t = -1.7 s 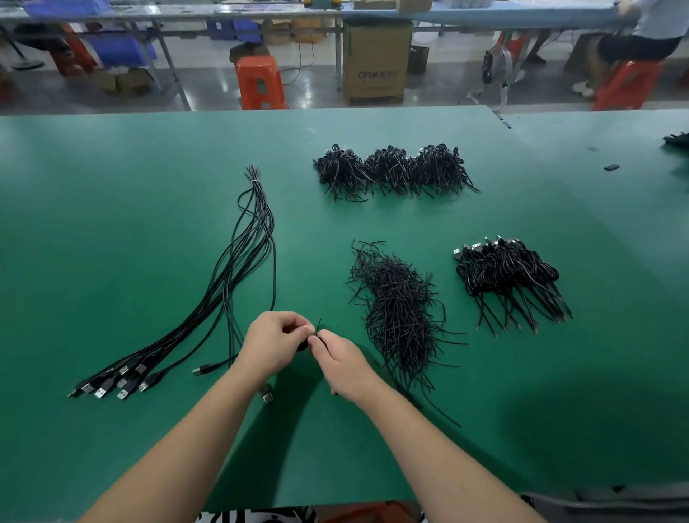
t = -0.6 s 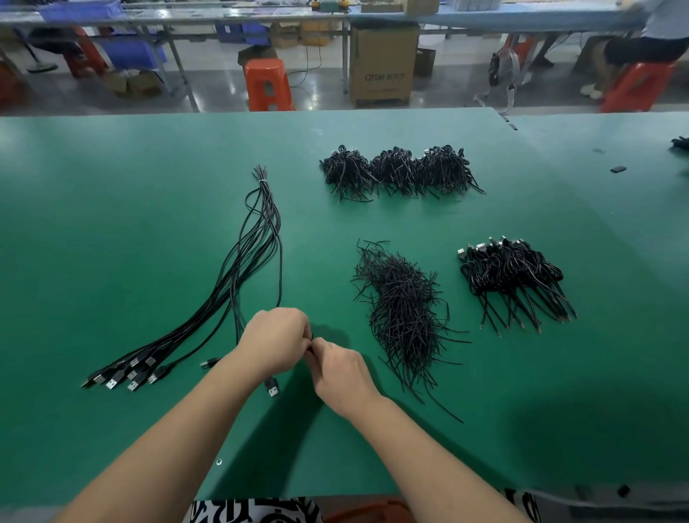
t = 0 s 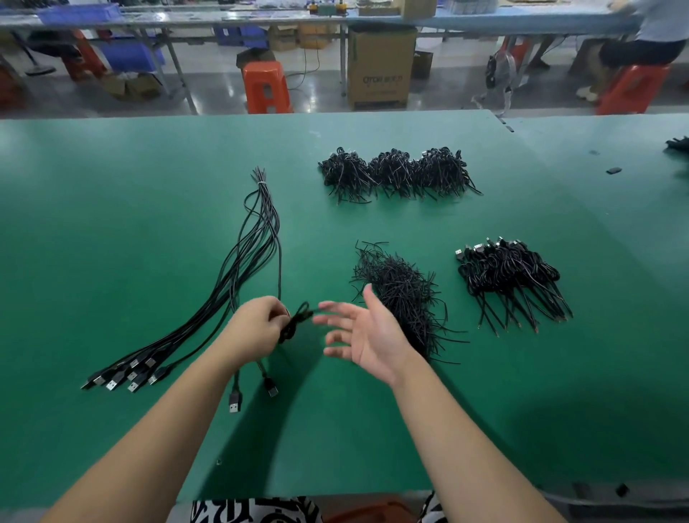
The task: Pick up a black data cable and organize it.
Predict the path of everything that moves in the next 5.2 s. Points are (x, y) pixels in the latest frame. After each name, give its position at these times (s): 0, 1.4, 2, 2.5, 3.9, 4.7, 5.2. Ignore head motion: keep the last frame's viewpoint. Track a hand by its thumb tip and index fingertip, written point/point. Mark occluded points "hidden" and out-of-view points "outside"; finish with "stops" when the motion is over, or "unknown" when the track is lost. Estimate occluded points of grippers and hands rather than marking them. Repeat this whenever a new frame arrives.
black USB data cable: (291, 324) (328, 303) (322, 305) (320, 308) (326, 302) (327, 299) (328, 319)
left hand: (284, 315)/(286, 320) (321, 304)/(322, 306) (308, 304)/(312, 305) (307, 307)/(307, 312) (309, 304)/(313, 309) (312, 298)/(312, 303) (305, 313)/(323, 311)
right hand: (356, 287)/(316, 314) (330, 296)/(322, 310) (328, 297)/(321, 299) (325, 312)/(319, 303) (326, 304)/(322, 310) (326, 307)/(322, 299) (332, 307)/(319, 326)

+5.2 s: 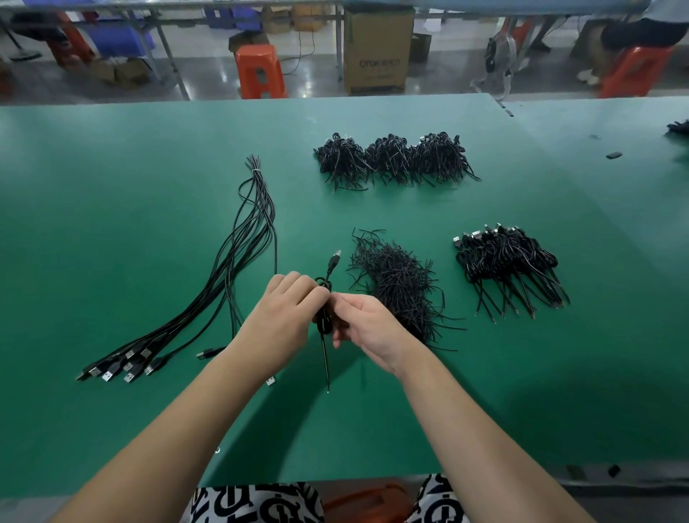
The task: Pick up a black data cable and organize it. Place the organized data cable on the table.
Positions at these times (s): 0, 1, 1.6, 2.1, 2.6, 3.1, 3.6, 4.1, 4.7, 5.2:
black USB data cable: (324, 307) (470, 220) (527, 247) hidden hidden hidden hidden hidden hidden hidden
black USB data cable: (276, 263) (276, 263) (276, 263) (276, 263) (276, 263) (276, 292) (282, 285) (293, 248) (286, 296) (296, 374)
left hand: (301, 302)/(319, 299) (306, 295)/(289, 279) (305, 298)/(289, 282) (305, 297)/(291, 280) (265, 313)/(253, 306) (262, 304)/(258, 310) (275, 291)/(276, 304) (247, 310)/(240, 292) (295, 290)/(283, 319) (333, 349)/(305, 375)
right hand: (328, 295)/(314, 315) (461, 221)/(476, 233) (519, 245)/(544, 248) (435, 197)/(436, 211) (309, 322)/(308, 319) (303, 318)/(298, 321) (287, 322)/(286, 311) (307, 283)/(297, 272) (386, 197)/(372, 204) (382, 201)/(373, 207)

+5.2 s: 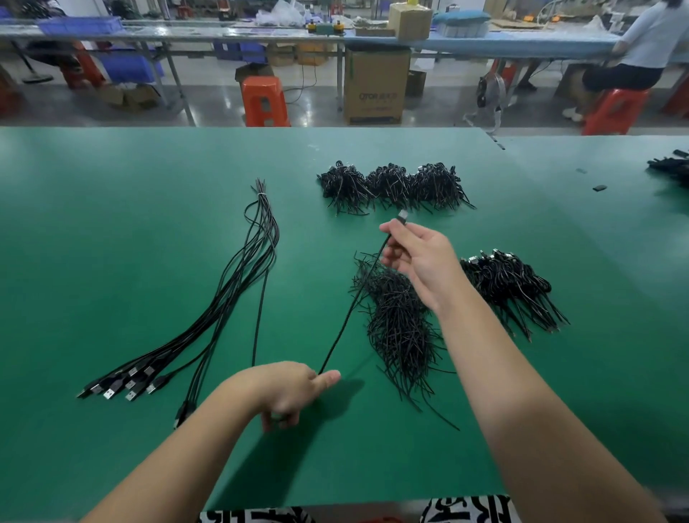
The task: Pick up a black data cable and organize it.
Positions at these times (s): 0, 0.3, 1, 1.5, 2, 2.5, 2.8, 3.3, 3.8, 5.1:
black USB data cable: (301, 395) (293, 430) (295, 423) (310, 429) (312, 404) (317, 331) (306, 312) (303, 334) (296, 302) (308, 304)
left hand: (338, 370)/(309, 396) (343, 297)/(341, 311) (325, 258)/(339, 255) (305, 261)/(334, 264) (297, 250)/(322, 272) (307, 304)/(316, 318) (289, 271)/(318, 276) (312, 320)/(319, 348) (289, 268)/(312, 272) (305, 274)/(325, 279)
right hand: (388, 228)/(379, 233) (344, 265)/(341, 271) (338, 276)/(325, 291) (324, 293)/(327, 319) (324, 296)/(329, 319) (327, 295)/(334, 319) (313, 298)/(321, 324) (324, 313)/(330, 331) (310, 317)/(314, 337) (321, 321)/(313, 343)

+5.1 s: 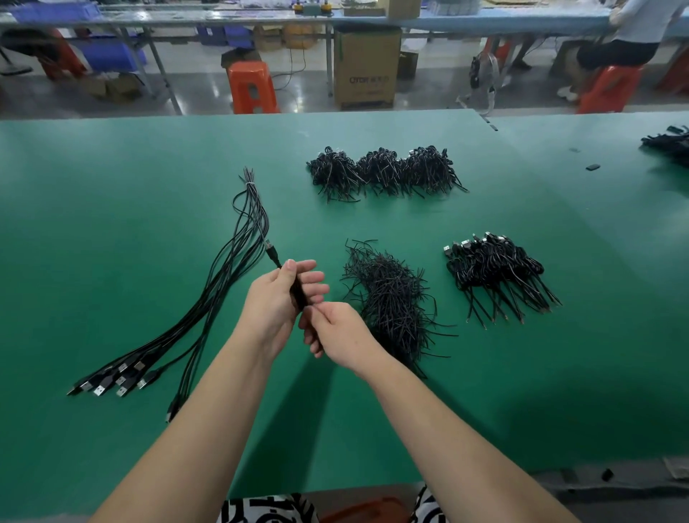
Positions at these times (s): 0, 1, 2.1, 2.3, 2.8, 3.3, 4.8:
black USB data cable: (297, 293) (307, 311) (305, 320) (300, 322) (297, 319) (298, 325) (287, 320)
left hand: (292, 262)/(313, 267) (320, 298)/(335, 309) (296, 312)/(303, 329) (292, 308)/(299, 332) (307, 311)/(296, 320) (301, 321)/(292, 328) (311, 291)/(321, 292)
right hand: (310, 309)/(303, 331) (300, 341)/(314, 323) (300, 341)/(313, 337) (298, 336)/(317, 338) (303, 335)/(309, 326) (296, 343)/(302, 341) (304, 344)/(302, 350)

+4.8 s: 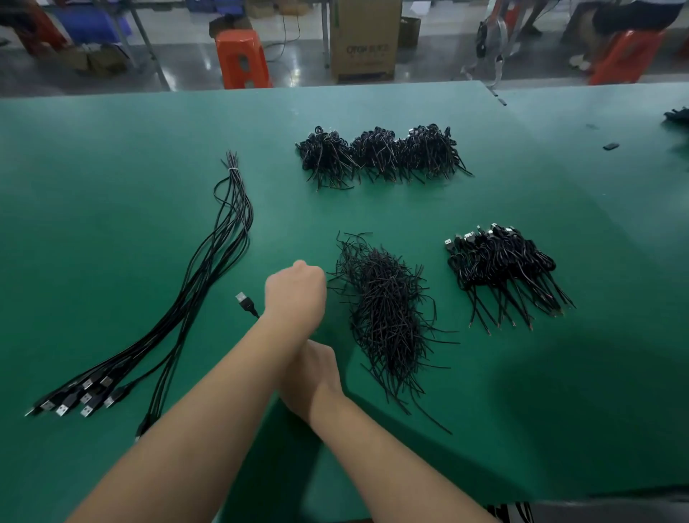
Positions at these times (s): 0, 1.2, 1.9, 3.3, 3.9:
black USB data cable: (269, 329) (293, 313) (281, 328) (290, 333) (290, 338)
black twist tie: (329, 279) (298, 313) (287, 313) (293, 328) (291, 334)
left hand: (295, 296)/(305, 298) (284, 331)/(284, 334) (276, 308)/(278, 315) (290, 320)/(291, 333) (282, 330)/(284, 335)
right hand: (288, 355)/(285, 362) (301, 316)/(307, 337) (285, 322)/(288, 347) (297, 339)/(313, 346) (293, 340)/(308, 340)

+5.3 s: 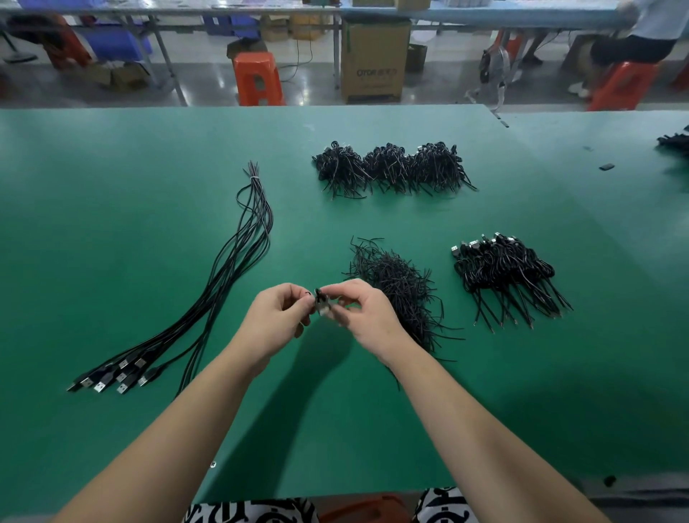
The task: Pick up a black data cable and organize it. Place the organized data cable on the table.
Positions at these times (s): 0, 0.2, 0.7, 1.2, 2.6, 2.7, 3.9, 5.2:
black USB data cable: (322, 301) (324, 305) (318, 299) (327, 314) (332, 313) (333, 313) (512, 257) hidden
black twist tie: (317, 300) (322, 302) (315, 299) (324, 302) (331, 306) (332, 306) hidden hidden
left hand: (308, 299)/(310, 307) (312, 300)/(311, 304) (306, 294)/(307, 302) (308, 303)/(314, 306) (319, 306)/(323, 305) (322, 305)/(322, 305) (289, 316)/(281, 306) (183, 330)/(188, 328)
right hand: (323, 308)/(318, 293) (323, 299)/(317, 303) (319, 312)/(314, 281) (325, 297)/(321, 300) (327, 307)/(310, 314) (329, 310)/(314, 316) (512, 251)/(519, 249) (309, 330)/(310, 334)

